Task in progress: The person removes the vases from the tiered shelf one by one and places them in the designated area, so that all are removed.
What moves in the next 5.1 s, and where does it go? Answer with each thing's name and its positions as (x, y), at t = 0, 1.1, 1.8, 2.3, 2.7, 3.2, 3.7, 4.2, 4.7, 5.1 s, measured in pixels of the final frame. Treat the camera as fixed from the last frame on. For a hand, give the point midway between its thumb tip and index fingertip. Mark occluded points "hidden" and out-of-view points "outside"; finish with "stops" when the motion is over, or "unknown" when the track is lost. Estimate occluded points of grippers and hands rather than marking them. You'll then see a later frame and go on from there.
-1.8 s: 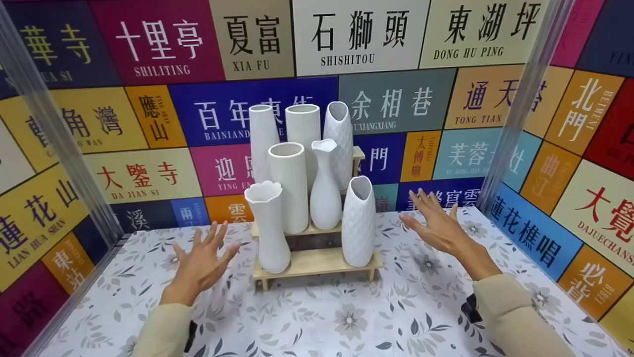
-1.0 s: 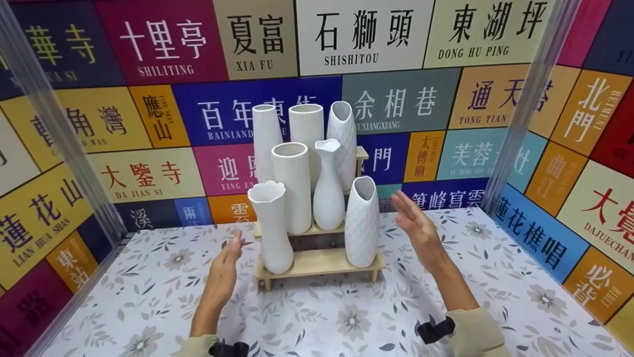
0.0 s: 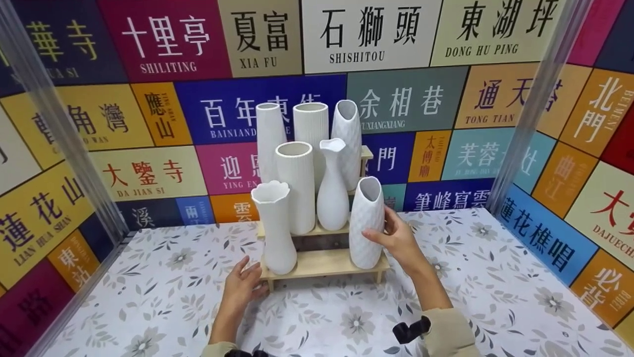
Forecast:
white diamond-textured vase with slanted mouth: (367, 223) (367, 223) (398, 216) (415, 214) stops
right hand: (377, 212) (376, 213) (407, 205) (425, 202) (421, 199) (426, 203) (424, 199) (424, 198) (435, 194) (413, 181)

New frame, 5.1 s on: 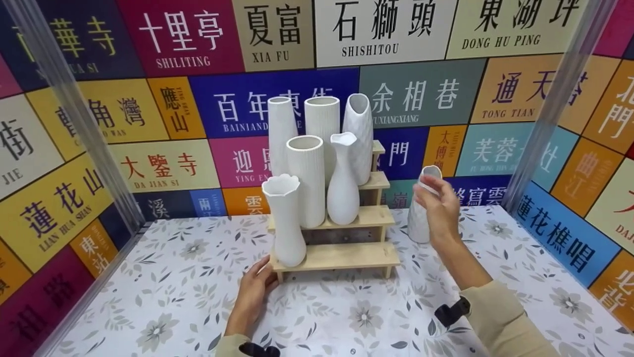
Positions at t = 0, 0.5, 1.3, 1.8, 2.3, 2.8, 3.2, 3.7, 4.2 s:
white vase with wide scalloped rim: (285, 220) (285, 220) (285, 220) (285, 220) (284, 220) (289, 222) (320, 215) (377, 213) (437, 218)
right hand: (425, 177) (375, 185) (313, 215) (301, 218) (294, 220) (298, 224) (327, 217) (383, 214) (440, 218)

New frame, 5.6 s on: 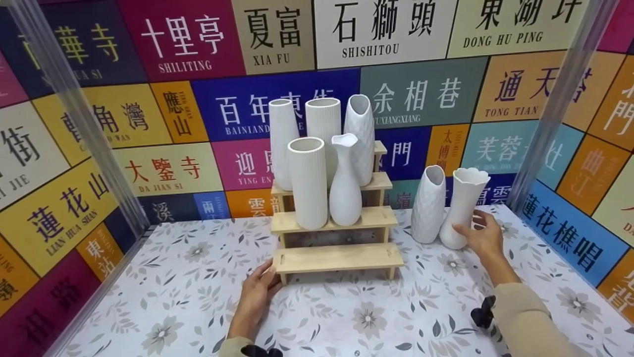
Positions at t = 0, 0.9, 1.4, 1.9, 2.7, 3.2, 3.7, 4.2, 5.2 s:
white bulbous vase with narrow neck: (346, 183) (346, 183) (346, 183) (346, 183) (346, 183) (345, 183) (345, 184) (345, 184) (423, 198)
right hand: (472, 212) (468, 212) (469, 207) (440, 189) (368, 187) (355, 186) (353, 185) (352, 187) (430, 201)

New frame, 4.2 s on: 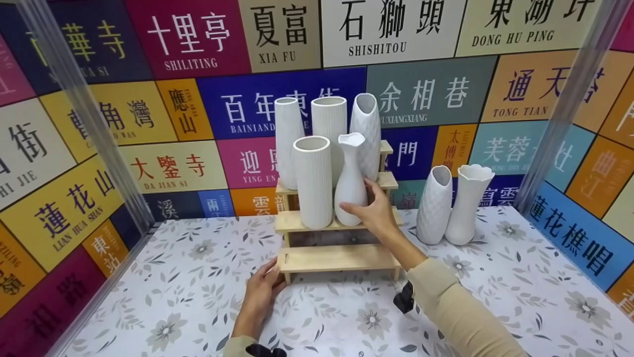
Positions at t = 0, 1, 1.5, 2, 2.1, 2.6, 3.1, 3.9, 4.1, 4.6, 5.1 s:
white bulbous vase with narrow neck: (351, 183) (429, 198) (483, 215) (510, 221) (511, 221) (507, 220) (506, 220) (499, 210) stops
right hand: (357, 186) (436, 202) (488, 218) (516, 222) (517, 222) (514, 223) (518, 227) (510, 219) (510, 217) (511, 215) (500, 197)

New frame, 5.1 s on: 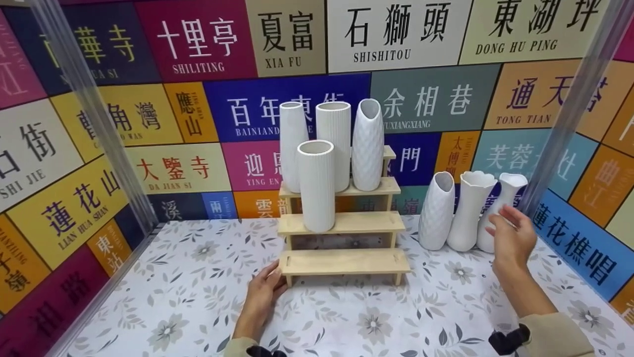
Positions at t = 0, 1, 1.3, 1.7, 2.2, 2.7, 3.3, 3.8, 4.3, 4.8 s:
white ribbed cylindrical vase: (317, 186) (317, 186) (317, 186) (317, 186) (317, 186) (317, 187) (331, 196) (375, 199) (410, 199) (438, 204)
right hand: (503, 204) (376, 189) (354, 189) (339, 190) (328, 190) (326, 186) (341, 197) (383, 203) (418, 202) (446, 205)

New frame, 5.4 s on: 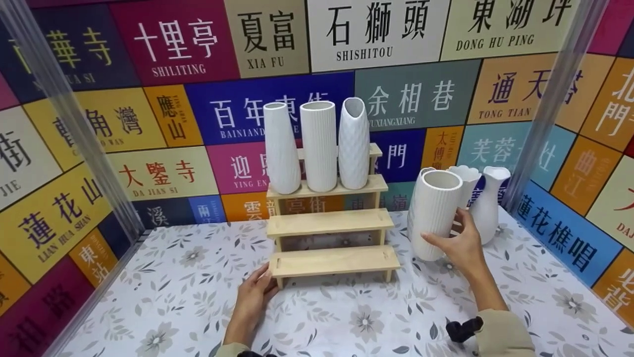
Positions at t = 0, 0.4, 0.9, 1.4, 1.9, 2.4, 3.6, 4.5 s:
white ribbed cylindrical vase: (434, 215) (437, 224) (442, 227) (440, 225) (441, 226) (441, 225) (448, 215) (448, 215)
right hand: (443, 214) (447, 222) (451, 227) (450, 225) (462, 217) (465, 209) (406, 192) (372, 167)

